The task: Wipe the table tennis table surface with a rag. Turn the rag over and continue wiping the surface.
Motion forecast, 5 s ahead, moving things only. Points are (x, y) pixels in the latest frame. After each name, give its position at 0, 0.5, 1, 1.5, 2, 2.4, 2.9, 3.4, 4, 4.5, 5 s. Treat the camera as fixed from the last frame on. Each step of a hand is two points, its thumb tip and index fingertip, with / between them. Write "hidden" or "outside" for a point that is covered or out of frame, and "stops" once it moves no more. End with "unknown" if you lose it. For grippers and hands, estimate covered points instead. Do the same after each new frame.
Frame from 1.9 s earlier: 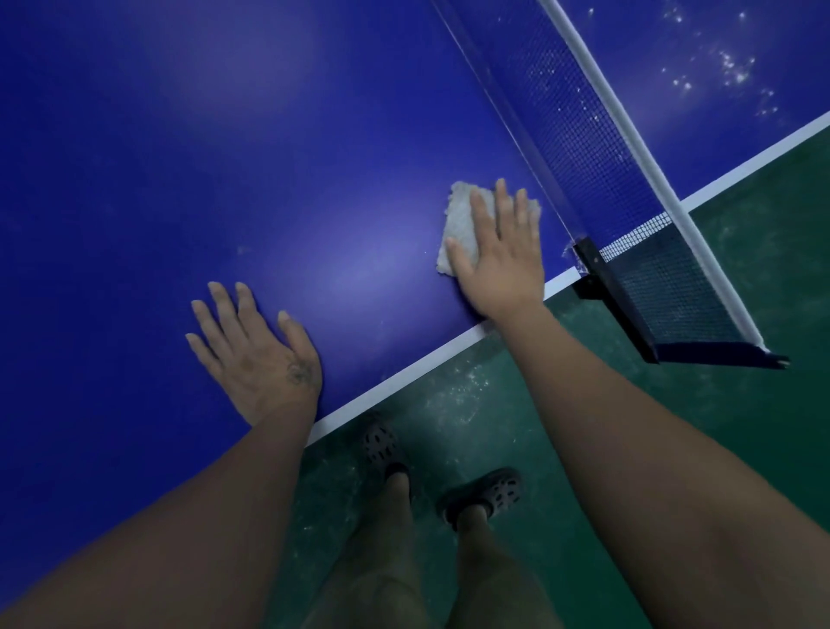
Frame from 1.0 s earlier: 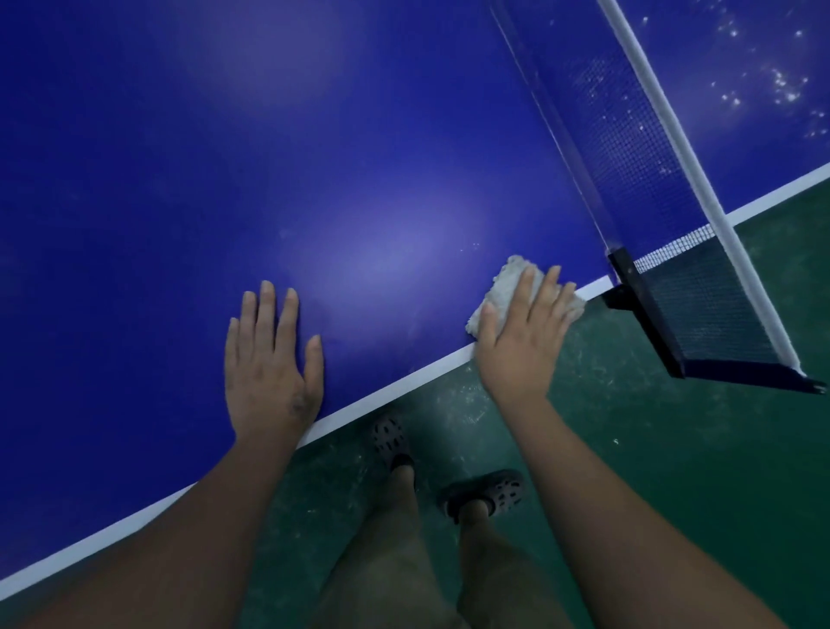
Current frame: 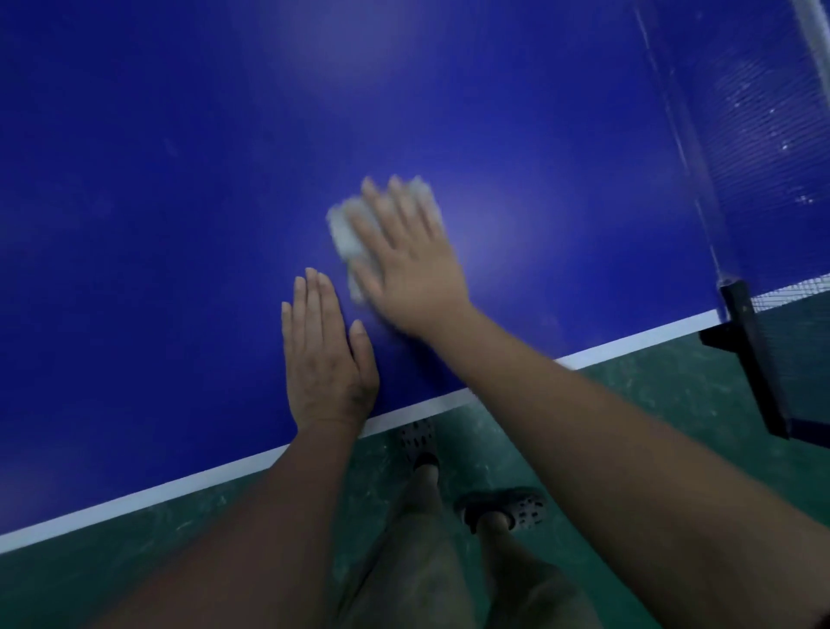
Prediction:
light grey rag: (383, 233) (545, 336) (584, 339) (729, 534) outside outside outside outside outside outside outside
left hand: (346, 321)/(309, 280) (351, 321)/(316, 280) (388, 350)/(357, 307) (669, 526)/(695, 466) outside outside outside outside outside outside outside
right hand: (361, 250)/(364, 198) (523, 358)/(525, 308) (559, 348)/(562, 309) outside/(719, 474) outside outside outside outside outside outside outside

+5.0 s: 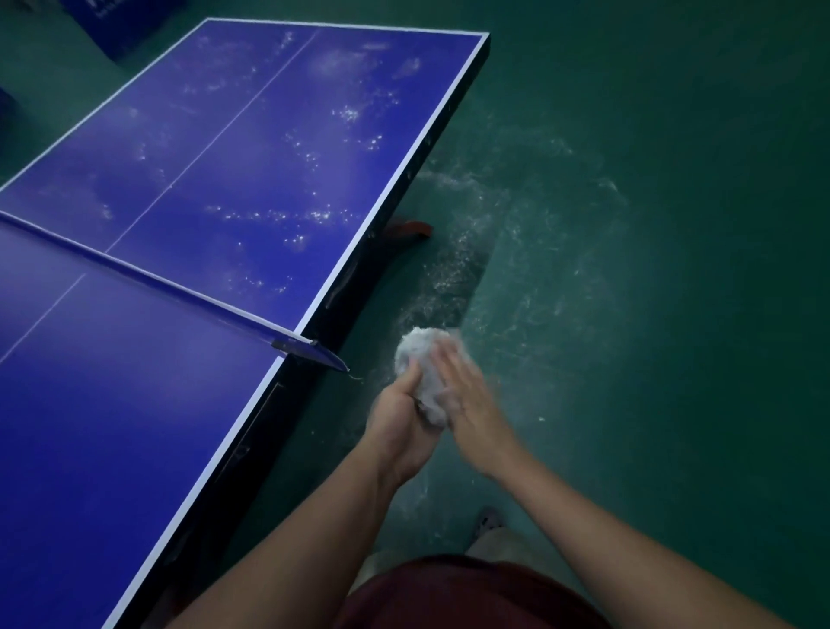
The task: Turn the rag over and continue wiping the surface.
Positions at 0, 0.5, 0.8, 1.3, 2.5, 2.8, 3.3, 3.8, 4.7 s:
light grey rag: (427, 367) (422, 369) (446, 367) (426, 348) (411, 403) (411, 403) (411, 403) (411, 403) (420, 402)
left hand: (415, 365)/(449, 365) (406, 363)/(438, 360) (414, 352)/(435, 353) (427, 356)/(384, 303) (382, 360)/(380, 355) (401, 366)/(395, 361) (424, 382)/(414, 381) (412, 414)/(411, 404) (412, 412)/(412, 411)
right hand: (445, 378)/(447, 340) (452, 364)/(452, 334) (492, 364)/(505, 347) (451, 379)/(448, 335) (498, 330)/(491, 333) (469, 340)/(461, 342) (447, 369)/(443, 361) (434, 405)/(432, 402) (427, 399)/(424, 393)

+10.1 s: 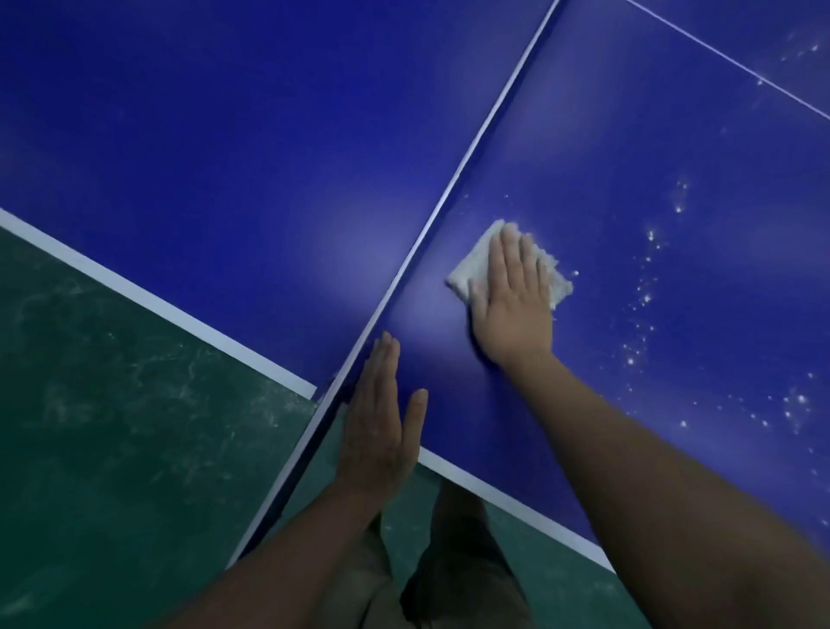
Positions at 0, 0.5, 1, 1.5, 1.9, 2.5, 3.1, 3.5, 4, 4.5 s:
light grey rag: (508, 270) (493, 230) (534, 180) (572, 146) (683, 120) (628, 88) (732, 100) (652, 90) (648, 127) (683, 169)
left hand: (419, 386)/(391, 336) (460, 310)/(430, 267) (485, 278)/(453, 232) (530, 194)/(502, 147) (524, 197)/(499, 151) (520, 200)/(498, 153) (521, 202)/(497, 156) (519, 201)/(497, 155) (519, 200)/(497, 152) (526, 196)/(500, 151)
right hand: (478, 280)/(501, 237) (471, 248)/(477, 199) (505, 195)/(521, 148) (546, 173)/(563, 116) (658, 110)/(706, 87) (603, 93)/(630, 54) (707, 91)/(751, 72) (627, 87)/(661, 51) (632, 139)/(650, 100) (661, 173)/(684, 137)

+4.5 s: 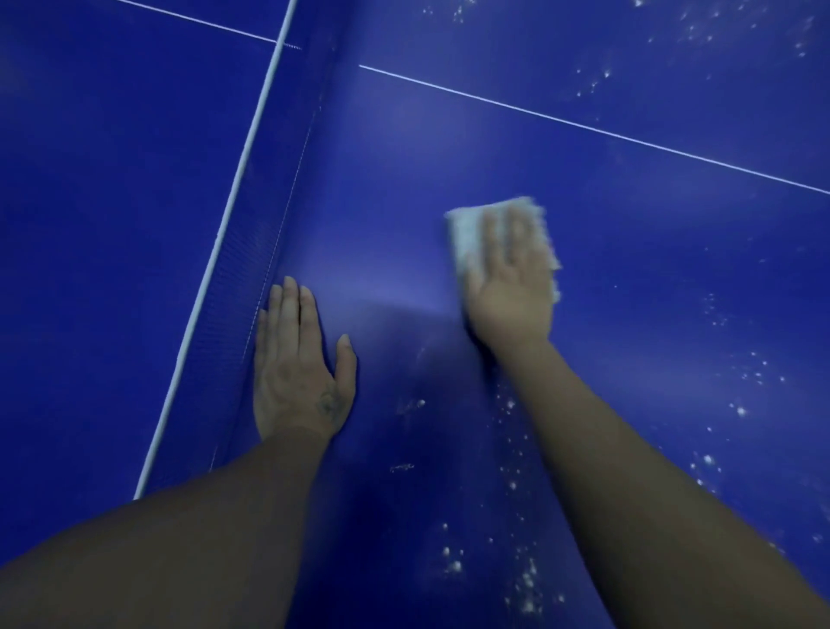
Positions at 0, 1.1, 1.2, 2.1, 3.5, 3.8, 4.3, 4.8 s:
light grey rag: (502, 250) (406, 357) (361, 396) (439, 452) (506, 602) outside outside (559, 590)
left hand: (336, 333)/(292, 288) (300, 466)/(272, 416) (300, 467)/(271, 417) (291, 468)/(272, 418) (307, 550)/(292, 490) (307, 555)/(291, 494) (407, 590)/(388, 526) (450, 562)/(434, 505)
right hand: (480, 261)/(492, 214) (376, 375)/(400, 319) (337, 433)/(337, 374) (406, 471)/(424, 414) (468, 598)/(513, 554) outside/(488, 610) outside (528, 608)/(552, 551)

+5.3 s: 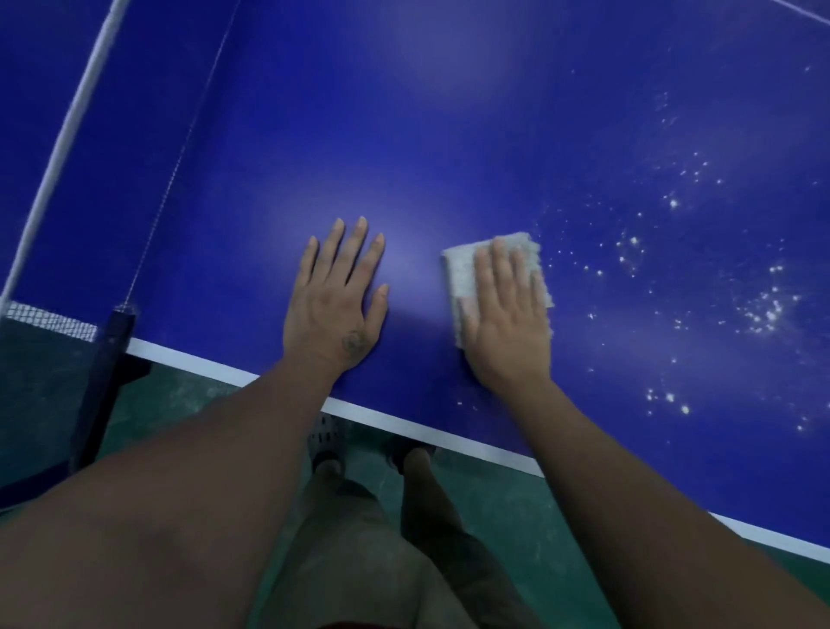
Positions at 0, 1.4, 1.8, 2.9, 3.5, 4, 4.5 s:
light grey rag: (495, 288) (512, 241) (548, 220) (612, 73) outside outside (618, 56)
left hand: (380, 278)/(370, 228) (433, 206)/(416, 152) (431, 207)/(417, 151) (480, 99)/(467, 43) stops
right hand: (472, 298)/(493, 254) (486, 252)/(502, 210) (517, 233)/(539, 186) (587, 78)/(621, 38) outside (618, 2)/outside (594, 64)/(622, 23)

